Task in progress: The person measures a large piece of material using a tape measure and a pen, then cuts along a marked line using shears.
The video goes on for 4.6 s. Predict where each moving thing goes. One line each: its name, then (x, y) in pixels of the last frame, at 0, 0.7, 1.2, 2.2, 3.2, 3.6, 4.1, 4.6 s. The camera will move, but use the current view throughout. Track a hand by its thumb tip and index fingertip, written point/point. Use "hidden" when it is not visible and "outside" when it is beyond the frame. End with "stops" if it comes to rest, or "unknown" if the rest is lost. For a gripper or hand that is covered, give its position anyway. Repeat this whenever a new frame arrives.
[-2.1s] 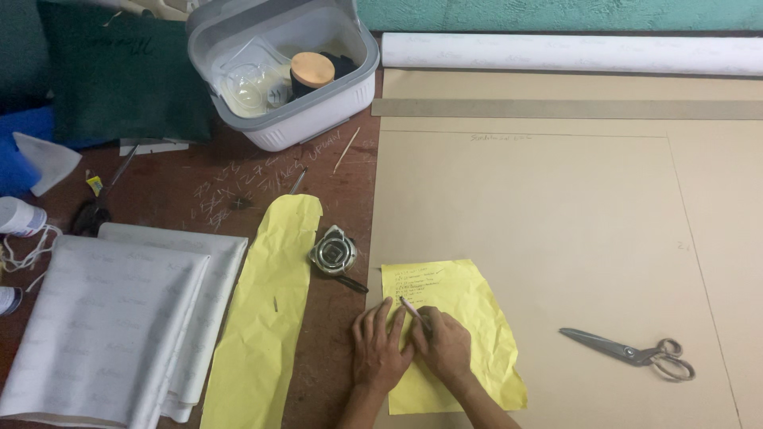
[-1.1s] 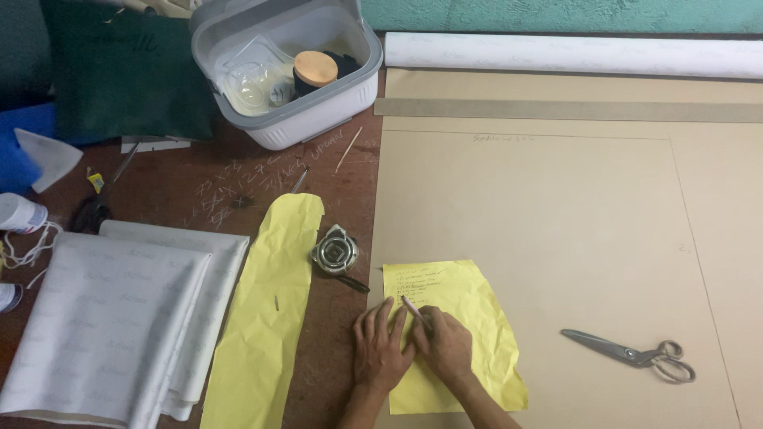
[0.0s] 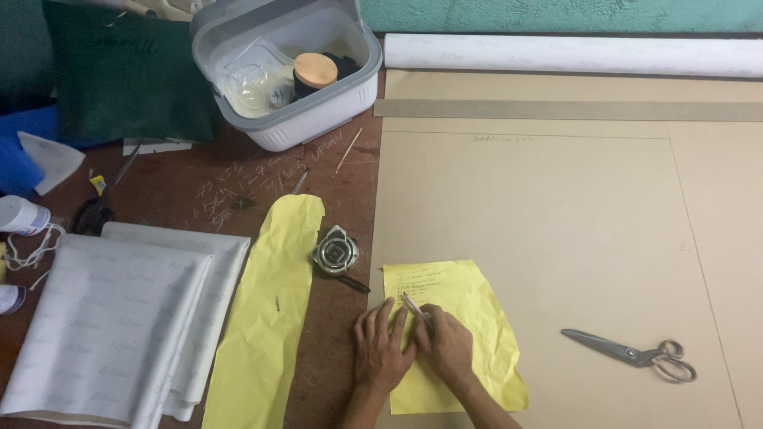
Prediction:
white pen: (415, 306) (420, 300) (420, 300) (420, 301) (422, 299) (434, 292) (423, 300) (421, 309)
yellow sheet with handwritten notes: (454, 337) (454, 337) (454, 337) (454, 337) (454, 337) (454, 337) (417, 342) (392, 343)
left hand: (417, 338)/(401, 306) (417, 335)/(402, 306) (417, 336)/(402, 306) (416, 334)/(403, 306) (417, 334)/(402, 306) (411, 332)/(398, 306) (386, 331)/(377, 306) (395, 353)/(384, 316)
right hand: (418, 321)/(425, 310) (427, 315)/(429, 307) (426, 314)/(429, 307) (425, 315)/(428, 306) (427, 314)/(430, 306) (438, 306)/(436, 302) (428, 316)/(427, 309) (419, 323)/(420, 320)

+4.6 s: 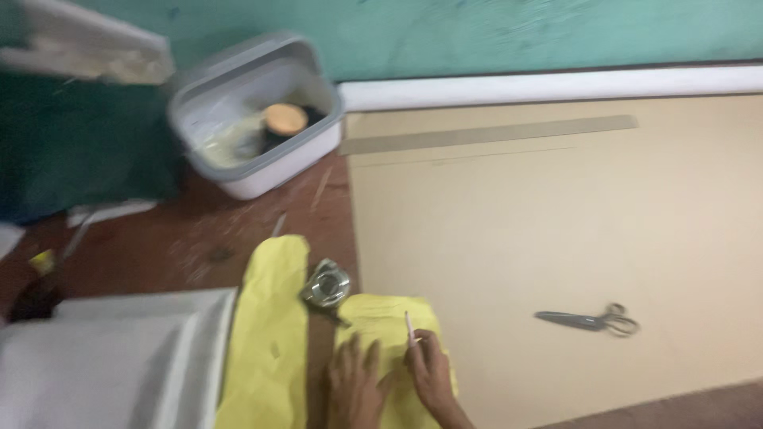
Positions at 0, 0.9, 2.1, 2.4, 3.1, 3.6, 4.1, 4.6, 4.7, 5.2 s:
white pen: (410, 328) (569, 322) (533, 330) (537, 330) (612, 333) (663, 334) (655, 331) (647, 331) (642, 329) (640, 327)
yellow sheet with handwritten notes: (391, 363) (391, 379) stops
chrome tape measure: (327, 286) (327, 286) (327, 286) (342, 264) (664, 277) (678, 363) (625, 370) stops
large metal shears: (594, 322) (600, 310) (527, 316) (523, 314) (534, 329) stops
left hand: (389, 375)/(373, 340) (517, 346)/(504, 321) (379, 318)/(340, 304) (336, 290)/(305, 259) (630, 321)/(606, 279) (696, 377)/(648, 339) (612, 348)/(599, 360) (623, 359)/(601, 358) (620, 360)/(602, 362) (619, 356)/(598, 357)
right hand: (411, 341)/(410, 338) (568, 331)/(565, 308) (519, 331)/(525, 311) (523, 329)/(526, 313) (618, 294)/(599, 302) (647, 350)/(634, 347) (631, 336)/(625, 338) (618, 332)/(616, 334) (616, 332)/(612, 332) (615, 331)/(608, 334)

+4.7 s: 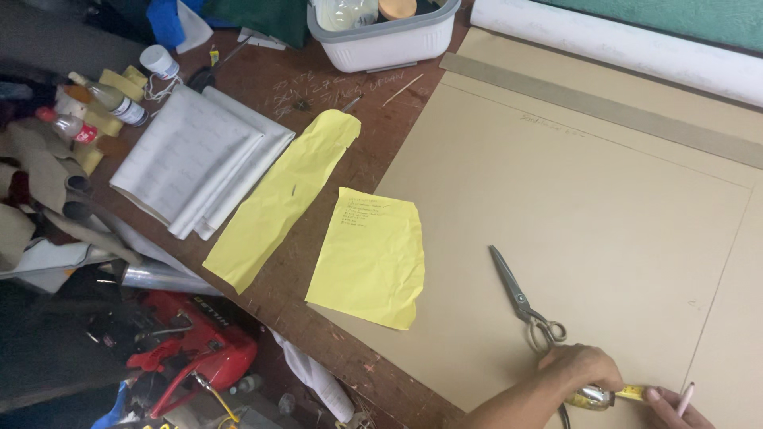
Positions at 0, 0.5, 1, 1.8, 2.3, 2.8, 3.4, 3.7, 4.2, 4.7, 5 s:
white pen: (685, 399) (688, 398) (685, 397) outside outside outside outside outside outside outside outside
chrome tape measure: (589, 396) (592, 396) (599, 397) (616, 401) outside outside outside outside outside outside outside
left hand: (606, 392)/(590, 385) (608, 389)/(590, 378) (611, 389)/(588, 375) (592, 386)/(582, 383) (655, 425)/outside outside outside outside outside outside outside
right hand: (644, 378)/(646, 379) (645, 378)/(641, 380) (647, 393)/(644, 375) (727, 424)/(712, 415) outside outside outside outside outside outside outside

